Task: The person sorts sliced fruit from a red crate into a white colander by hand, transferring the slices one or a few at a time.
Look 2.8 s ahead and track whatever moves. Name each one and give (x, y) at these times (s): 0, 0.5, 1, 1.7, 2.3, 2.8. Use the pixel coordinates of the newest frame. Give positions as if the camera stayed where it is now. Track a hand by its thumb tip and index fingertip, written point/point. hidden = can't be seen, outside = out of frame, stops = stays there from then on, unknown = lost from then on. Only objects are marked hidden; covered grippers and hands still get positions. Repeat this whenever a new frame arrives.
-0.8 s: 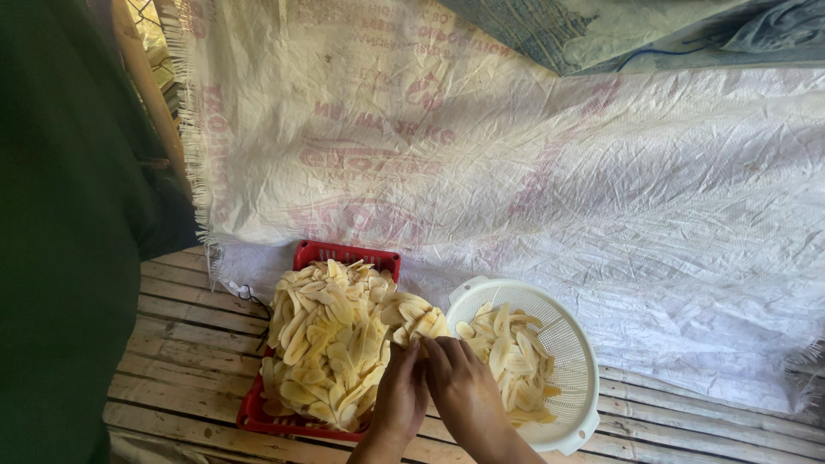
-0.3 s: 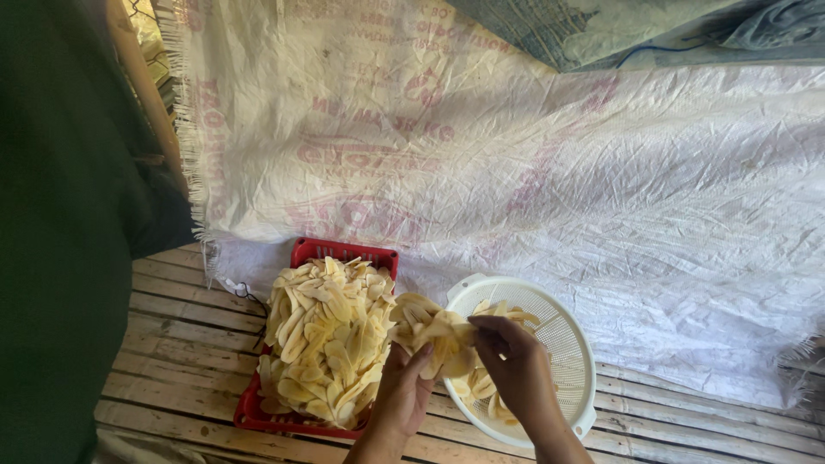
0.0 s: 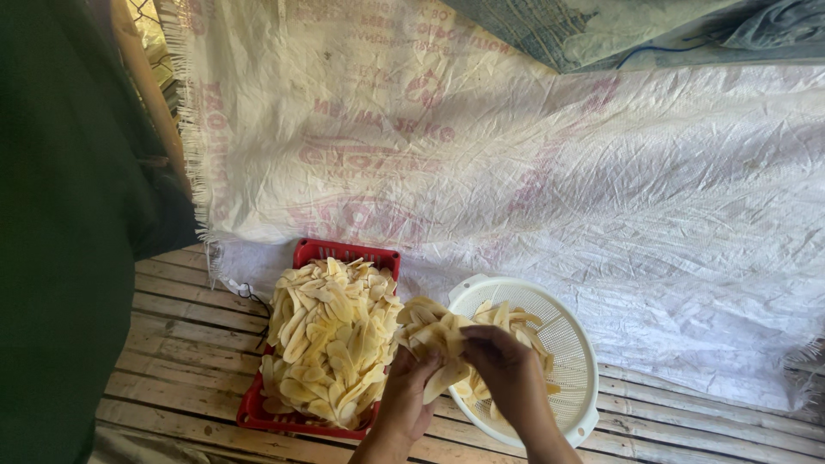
left hand: (434, 350)/(432, 327) (425, 346)/(416, 320) (417, 342)/(415, 317) (445, 343)/(431, 319) (437, 342)/(429, 324) (443, 357)/(440, 326)
right hand: (468, 350)/(466, 334) (464, 354)/(468, 335) (490, 338)/(491, 335) (497, 344)/(495, 341) (481, 350)/(479, 339) (458, 369)/(452, 342)

